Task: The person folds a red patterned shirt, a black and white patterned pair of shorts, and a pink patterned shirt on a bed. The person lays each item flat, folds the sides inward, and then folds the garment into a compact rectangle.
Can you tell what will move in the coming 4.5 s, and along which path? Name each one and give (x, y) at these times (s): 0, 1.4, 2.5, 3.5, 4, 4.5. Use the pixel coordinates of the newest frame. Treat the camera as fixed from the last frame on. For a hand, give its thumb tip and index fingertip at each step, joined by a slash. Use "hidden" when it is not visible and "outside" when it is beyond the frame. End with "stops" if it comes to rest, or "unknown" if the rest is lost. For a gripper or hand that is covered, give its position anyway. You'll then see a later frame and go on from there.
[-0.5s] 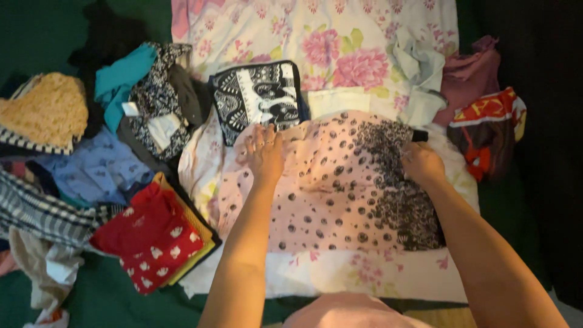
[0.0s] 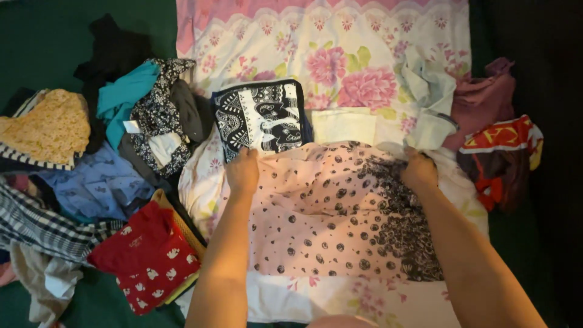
pink garment with black pattern: (335, 214) (332, 231) (338, 230) (335, 236) (339, 237) (324, 235)
left hand: (250, 158)/(254, 159) (243, 242)/(243, 239) (267, 216)/(266, 199) (244, 213)/(249, 199) (315, 263)/(322, 241) (368, 272)/(369, 245)
right hand: (404, 168)/(410, 152) (413, 247)/(415, 240) (417, 218)/(409, 197) (423, 223)/(428, 212) (437, 246)/(466, 238) (414, 246)/(431, 236)

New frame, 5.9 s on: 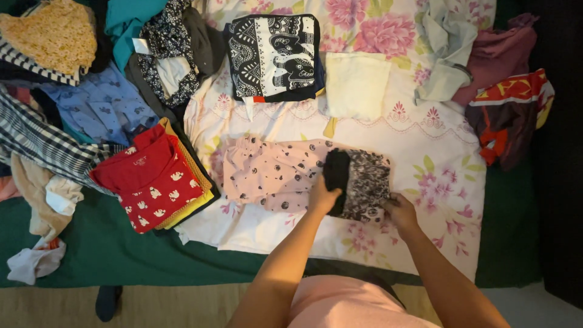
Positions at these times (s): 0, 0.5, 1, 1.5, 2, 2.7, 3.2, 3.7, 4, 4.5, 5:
pink garment with black pattern: (308, 178) (291, 172) (265, 164) (271, 162) (274, 162) (294, 200) (302, 209) (280, 203) (189, 172) (142, 175) (171, 175)
left hand: (340, 190)/(328, 177) (332, 186)/(329, 175) (222, 163)/(223, 160) (258, 176)/(256, 183) (222, 154)/(232, 154) (279, 203)/(267, 184) (286, 217)/(280, 197) (266, 218)/(254, 194) (186, 198)/(169, 175) (139, 194)/(90, 190) (178, 191)/(159, 169)
right hand: (380, 201)/(384, 195) (340, 188)/(346, 171) (238, 190)/(249, 164) (261, 210)/(256, 167) (292, 159)/(293, 159) (310, 210)/(317, 195) (313, 223)/(319, 201) (292, 206)/(296, 181) (197, 186)/(198, 151) (181, 173)/(174, 140) (185, 189)/(180, 169)

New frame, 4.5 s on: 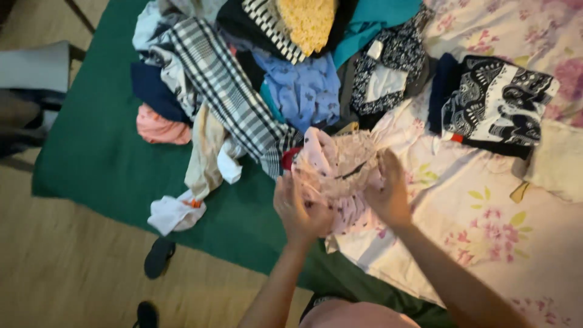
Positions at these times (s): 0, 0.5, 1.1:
left hand: (327, 196)/(294, 176) (350, 203)/(341, 174) (347, 194)/(339, 168)
right hand: (369, 189)/(383, 155) (338, 199)/(339, 176) (357, 204)/(364, 179)

